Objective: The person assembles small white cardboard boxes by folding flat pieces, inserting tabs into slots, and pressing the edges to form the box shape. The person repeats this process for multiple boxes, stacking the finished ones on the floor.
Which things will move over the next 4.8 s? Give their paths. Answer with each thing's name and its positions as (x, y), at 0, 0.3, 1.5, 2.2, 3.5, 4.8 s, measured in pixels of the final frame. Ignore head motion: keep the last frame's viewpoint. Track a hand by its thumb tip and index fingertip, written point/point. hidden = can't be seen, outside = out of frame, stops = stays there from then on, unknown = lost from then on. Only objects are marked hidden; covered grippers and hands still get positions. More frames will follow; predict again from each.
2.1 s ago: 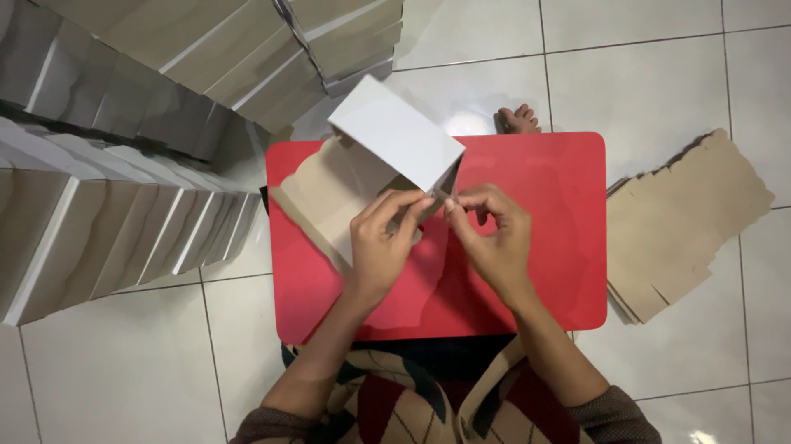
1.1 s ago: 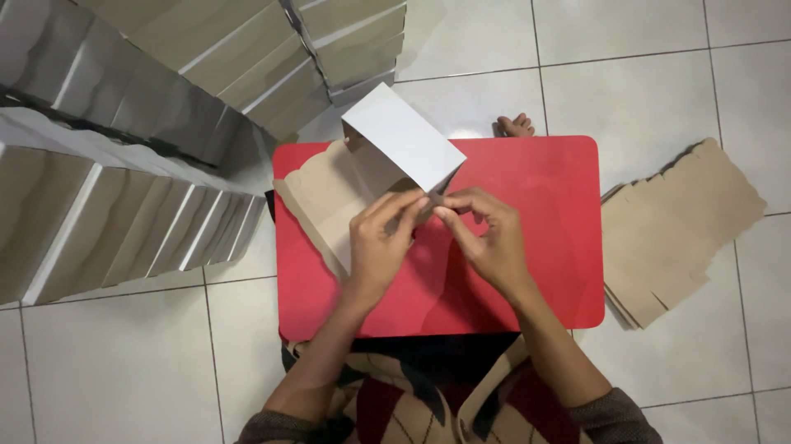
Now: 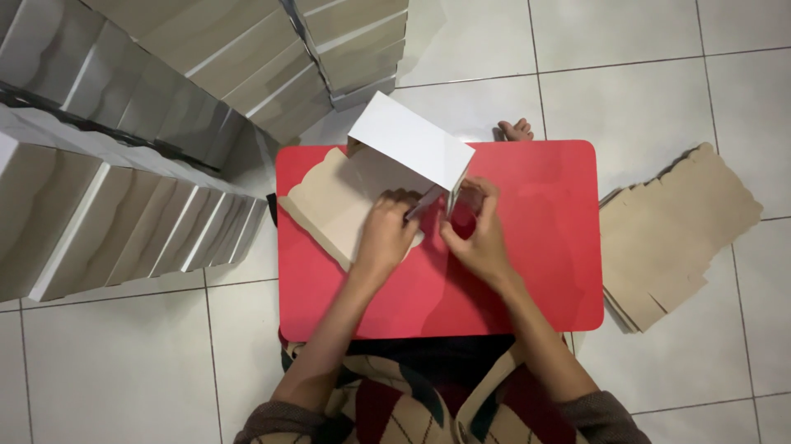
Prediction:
white cardboard box: (389, 173) (375, 184) (379, 158) (385, 146) (469, 198) (473, 157)
left hand: (422, 216)/(421, 203) (422, 220)/(422, 205) (419, 201)/(411, 186) (422, 192)/(413, 176) (430, 224)/(436, 209) (496, 181)/(499, 173)
right hand: (438, 224)/(472, 181) (432, 219)/(439, 209) (436, 196)/(437, 196) (432, 192)/(429, 187) (496, 139)/(503, 142) (511, 180)/(509, 183)

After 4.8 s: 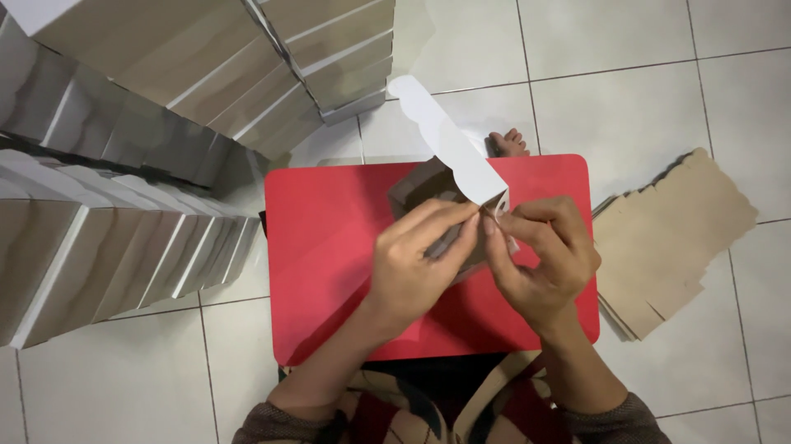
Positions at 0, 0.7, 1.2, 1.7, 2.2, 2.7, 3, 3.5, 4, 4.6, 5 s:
white cardboard box: (455, 191) (425, 171) (469, 231) (464, 213) (456, 203) (454, 207) (452, 206) (449, 220) (459, 223) (436, 242) (454, 211)
left hand: (479, 216)/(481, 209) (445, 216)/(450, 209) (357, 244)/(411, 247) (447, 249)/(418, 253) (434, 271)/(458, 219) (452, 275)/(468, 224) (455, 275)/(474, 235) (459, 288)/(447, 261) (453, 276)/(453, 268) (452, 239)/(449, 228) (439, 208)/(440, 175)
right hand: (494, 213)/(493, 216) (511, 216)/(524, 193) (537, 214)/(545, 207) (476, 262)/(483, 256) (469, 237)/(469, 238) (476, 233)/(484, 240) (465, 237)/(472, 242) (466, 262)/(475, 258) (471, 271)/(459, 255) (530, 197)/(516, 143) (511, 208)/(523, 190)

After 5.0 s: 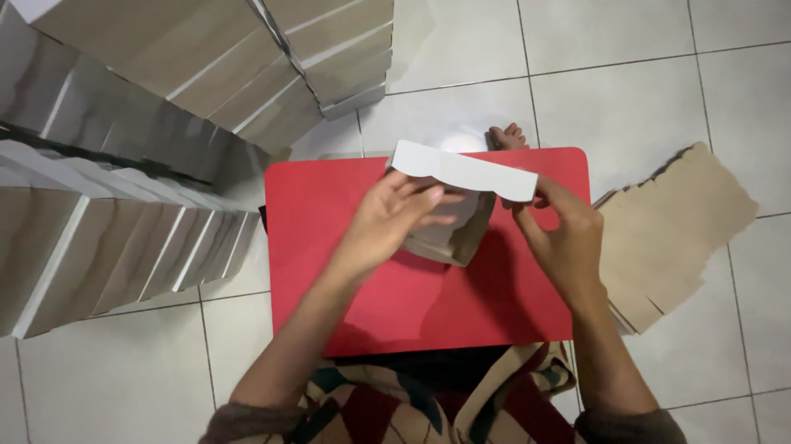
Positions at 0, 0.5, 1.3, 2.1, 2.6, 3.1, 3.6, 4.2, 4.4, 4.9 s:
white cardboard box: (455, 200) (433, 201) (427, 213) (429, 212) (427, 209) (429, 212) (437, 204) (432, 204) (432, 203) (435, 223)
left hand: (440, 194)/(441, 164) (372, 177)/(389, 147) (390, 277)/(385, 226) (387, 273)/(427, 206) (436, 254)/(438, 205) (442, 262)/(450, 191) (463, 229)/(454, 151) (451, 218)/(441, 146) (465, 227)/(452, 148) (438, 223)/(414, 167)
right hand: (510, 197)/(523, 179) (510, 189)/(506, 166) (473, 252)/(489, 204) (473, 242)/(484, 213) (481, 217)/(481, 179) (486, 244)/(488, 225) (476, 217)/(482, 199) (468, 207)/(471, 195) (508, 206)/(489, 203) (489, 216)/(496, 181)

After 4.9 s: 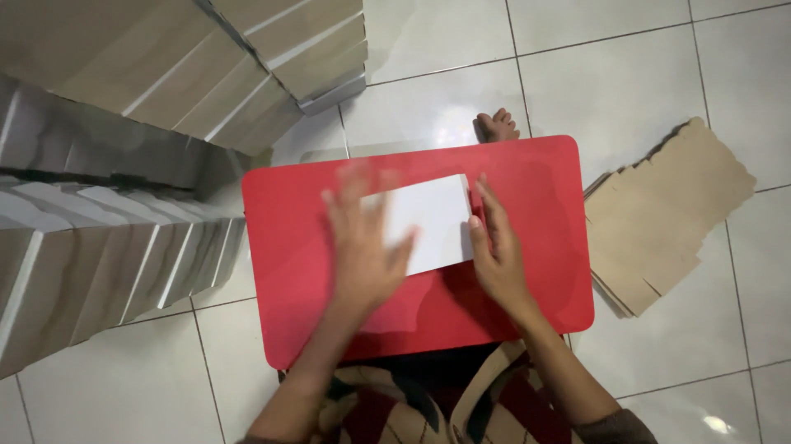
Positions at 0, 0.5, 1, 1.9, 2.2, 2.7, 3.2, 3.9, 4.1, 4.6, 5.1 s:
white cardboard box: (420, 226) (407, 231) (469, 37) (414, 48) (401, 50) stops
flat brown-and-white cardboard box blank: (664, 213) (664, 213) (664, 213) (664, 213) (664, 213) (664, 213) (412, 144) (430, 127) (437, 117) (512, 146) (410, 218)
left hand: (419, 230)/(391, 174) (365, 228)/(335, 194) (437, 34)/outside (418, 71)/(389, 36) (425, 101)/(426, 82) (451, 237)/(449, 232) (402, 229)/(405, 207) (417, 217)/(420, 220) (420, 195)/(423, 196) (472, 249)/(492, 225) (388, 343)/(402, 323)
right hand: (473, 220)/(479, 182) (456, 214)/(454, 174) (525, 29)/outside (431, 57)/(445, 22) (419, 60)/outside (477, 212)/(493, 177) (451, 244)/(472, 207) (517, 210)/(522, 195) (546, 203)/(545, 192) (576, 215)/(571, 210) (496, 298)/(471, 295)

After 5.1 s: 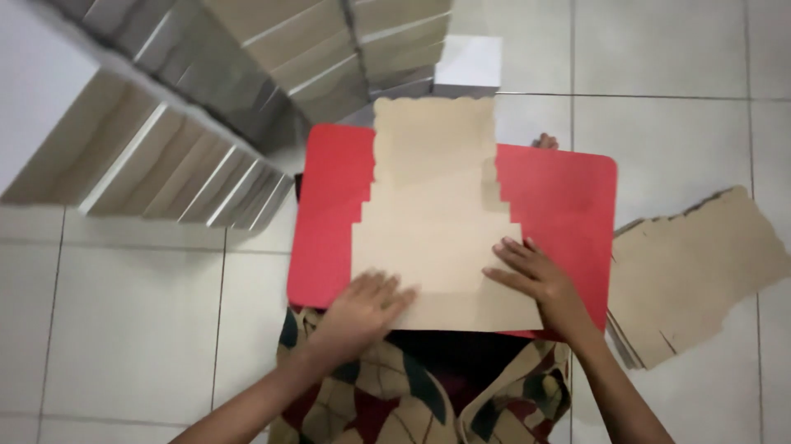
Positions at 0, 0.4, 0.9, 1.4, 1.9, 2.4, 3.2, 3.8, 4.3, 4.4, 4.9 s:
flat brown-and-white cardboard box blank: (436, 222) (399, 213) (417, 206) (418, 192) (417, 188) (416, 196) (422, 177) (409, 162) (414, 184) (414, 191) (424, 225)
left hand: (398, 307)/(415, 291) (366, 292)/(372, 281) (433, 267)/(445, 232) (392, 294)/(377, 241) (334, 283)/(336, 262) (380, 271)/(361, 256) (435, 312)/(421, 233) (433, 320)/(421, 218) (374, 219)/(379, 209) (359, 226)/(364, 221) (393, 262)/(372, 251)
right hand: (508, 283)/(485, 277) (494, 305)/(490, 296) (437, 260)/(450, 231) (488, 268)/(529, 231) (539, 284)/(533, 271) (500, 283)/(529, 256) (552, 249)/(488, 206) (462, 237)/(454, 196) (499, 202)/(496, 198) (507, 214)/(496, 213) (496, 279)/(508, 270)

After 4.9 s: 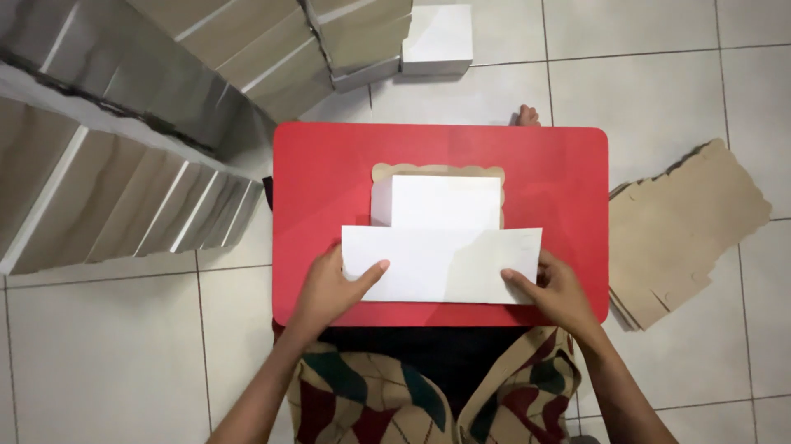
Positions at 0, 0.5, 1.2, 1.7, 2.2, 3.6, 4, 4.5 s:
flat brown-and-white cardboard box blank: (440, 237) (446, 245) (428, 245) (448, 225) (447, 227) (443, 229) (445, 231) (459, 208)
left hand: (393, 265)/(367, 253) (410, 244)/(367, 171) (458, 246)/(444, 197) (450, 220)/(444, 167) (455, 222)/(448, 171) (451, 203)/(454, 175) (419, 200)/(394, 160) (453, 220)/(438, 169)
right hand: (502, 272)/(512, 261) (494, 226)/(493, 168) (459, 195)/(481, 190) (458, 178)/(462, 150) (462, 206)/(460, 173) (457, 196)/(467, 175) (490, 206)/(504, 177) (530, 154)/(535, 153)

